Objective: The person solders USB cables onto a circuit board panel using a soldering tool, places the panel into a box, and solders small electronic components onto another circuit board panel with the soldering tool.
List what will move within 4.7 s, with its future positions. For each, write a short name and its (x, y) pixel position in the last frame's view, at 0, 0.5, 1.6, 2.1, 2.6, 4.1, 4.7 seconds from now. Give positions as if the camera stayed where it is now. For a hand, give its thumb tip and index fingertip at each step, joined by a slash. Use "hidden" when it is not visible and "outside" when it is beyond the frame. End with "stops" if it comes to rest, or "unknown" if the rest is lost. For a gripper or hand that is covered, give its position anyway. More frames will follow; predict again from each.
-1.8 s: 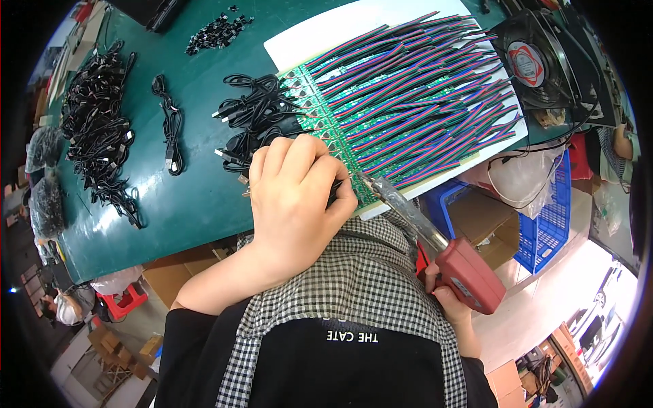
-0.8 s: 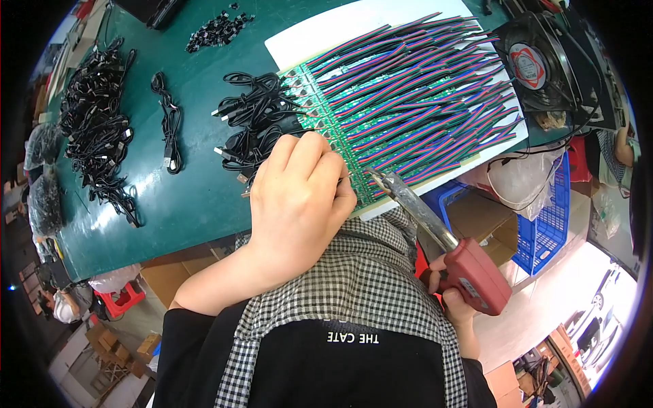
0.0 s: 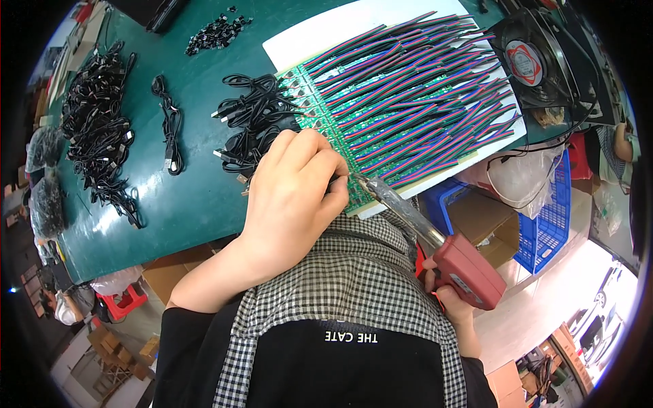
red soldering gun: (453, 255) (453, 254) (457, 258) (452, 261) (472, 256) (490, 238) (496, 235)
coiled black USB cable: (331, 186) (325, 190) (319, 189) hidden hidden (296, 188) (296, 188)
coiled black USB cable: (163, 97) (163, 97) (163, 97) (163, 97) hidden (156, 100) (160, 149)
left hand: (335, 182)/(334, 173) (335, 182)/(337, 175) (331, 185)/(337, 176) (335, 186)/(339, 179) (342, 187)/(344, 179) (160, 124)/(166, 106) (160, 64)/(163, 60)
right hand: (421, 282)/(435, 249) (420, 280)/(433, 251) (434, 296)/(443, 243) (425, 296)/(439, 255) (447, 291)/(444, 257) (471, 280)/(474, 235) (475, 275)/(481, 229)

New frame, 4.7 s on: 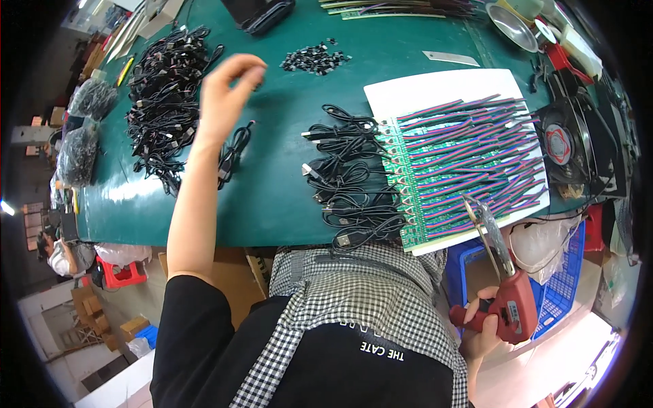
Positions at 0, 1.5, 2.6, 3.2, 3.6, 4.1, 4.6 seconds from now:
red soldering gun: (512, 286) (506, 270) (473, 310) (471, 309) (476, 310) (481, 311) (471, 314)
left hand: (261, 68)/(264, 66) (400, 239)/(402, 235) (396, 227)/(399, 225) (397, 226)/(400, 224) (398, 227)/(400, 224) (396, 230)/(401, 226) (399, 232)/(403, 226)
right hand: (491, 316)/(500, 281) (459, 295)/(477, 269) (439, 335)/(456, 303) (434, 330)/(453, 306) (436, 326)/(454, 304) (462, 339)/(459, 305) (440, 339)/(459, 305)

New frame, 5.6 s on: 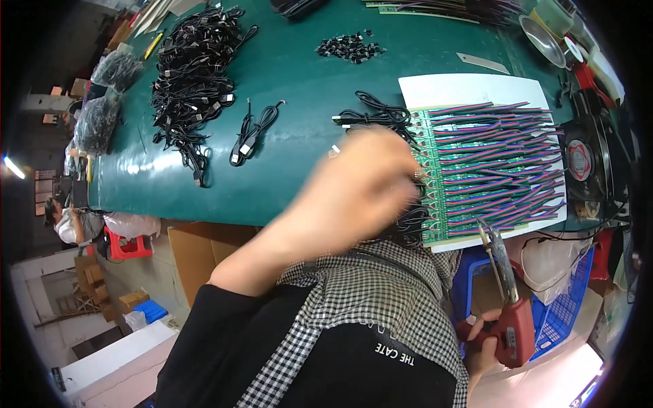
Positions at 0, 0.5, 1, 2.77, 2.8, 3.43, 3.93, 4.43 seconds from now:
red soldering gun: (514, 313) (516, 311) (515, 282) (538, 266) (541, 270) (486, 324) (480, 326) (476, 328)
coiled black USB cable: (259, 128) (269, 108) (433, 284) (424, 251) (415, 245) (409, 237) (412, 241) hidden
left hand: (398, 194)/(406, 175) (282, 104)/(281, 104) (461, 279)/(461, 277) (448, 261)/(447, 257) (441, 254)/(441, 249) (415, 228)/(422, 223) (419, 232)/(423, 228) unknown
right hand: (487, 337)/(497, 311) (484, 337)/(496, 310) (446, 288)/(486, 264) (473, 284)/(509, 255) (476, 286)/(508, 260) (459, 350)/(469, 317) (447, 352)/(463, 316) (438, 351)/(463, 319)

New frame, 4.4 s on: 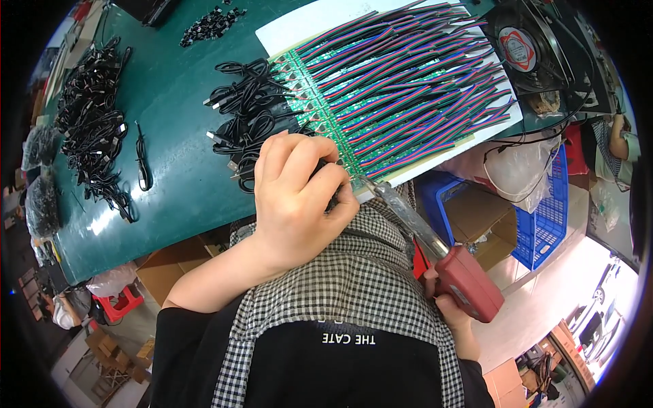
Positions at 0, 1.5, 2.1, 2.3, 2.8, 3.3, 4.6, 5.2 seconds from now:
red soldering gun: (456, 266) (451, 268) (477, 274) (551, 292) (596, 216) outside outside outside
green circuit board panel with colored wires: (321, 115) (321, 115) (321, 115) (321, 115) (321, 115) (321, 115) (306, 127) (204, 187)
coiled black USB cable: hidden hidden hidden (323, 194) (314, 198) (314, 198) (299, 207) (223, 228)
right hand: (421, 303)/(439, 259) (424, 304)/(436, 258) (450, 304)/(453, 256) (525, 313)/(530, 258) (582, 210)/(587, 184) (486, 8)/outside outside outside

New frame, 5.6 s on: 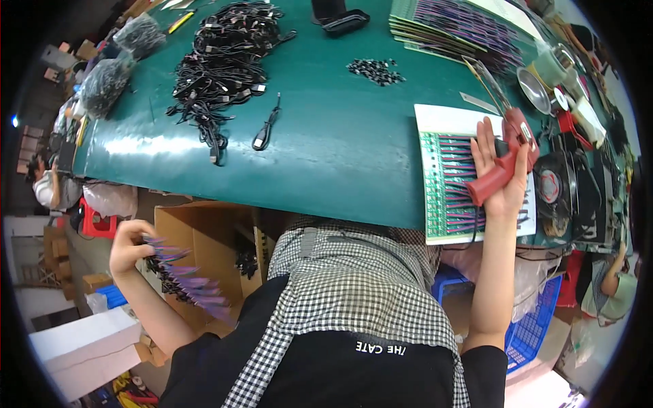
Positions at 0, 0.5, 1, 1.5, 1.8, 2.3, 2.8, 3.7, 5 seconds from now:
red soldering gun: (515, 133) (514, 136) (532, 197) (524, 203) (513, 200) (510, 198) (512, 226) (479, 249) (470, 262)
small black electronic component: hidden hidden (387, 92) (406, 119) (419, 139) stops
left hand: (151, 253)/(152, 240) (358, 102)/(358, 93) (381, 97)/(381, 92) (407, 121)/(409, 116) (414, 140)/(417, 139) (413, 148)/(414, 147) (413, 142)/(415, 132) stops
right hand: (528, 147)/(503, 121) (528, 152)/(501, 128) (542, 221)/(517, 193) (530, 226)/(506, 206) (506, 223)/(496, 204) (509, 211)/(496, 195) (480, 256)/(485, 229) (441, 272)/(453, 248) (434, 286)/(447, 262)

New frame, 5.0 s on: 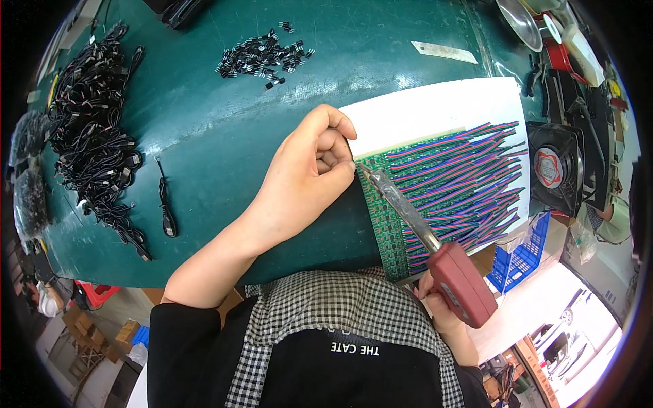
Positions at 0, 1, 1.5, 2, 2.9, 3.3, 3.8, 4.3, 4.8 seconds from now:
red soldering gun: (449, 264) (451, 263) (453, 258) (460, 256) (471, 260) (475, 247) (466, 255) (457, 262) (451, 263)
small black electronic component: (269, 86) (269, 86) (269, 86) (269, 86) (281, 109) (342, 170) (353, 176) stops
left hand: (347, 167)/(349, 140) (347, 166)/(347, 141) (346, 166)/(345, 140) (347, 165)/(346, 140) (279, 108)/(280, 107) (332, 168)/(336, 162) (347, 173)/(339, 159) (351, 173)/(341, 150) (351, 176)/(344, 151)
right hand: (411, 295)/(423, 271) (414, 290)/(424, 267) (415, 285)/(424, 261) (426, 294)/(444, 243) (450, 301)/(453, 248) (458, 290)/(454, 237) (445, 302)/(440, 247) (423, 299)/(440, 245) (412, 295)/(428, 262)

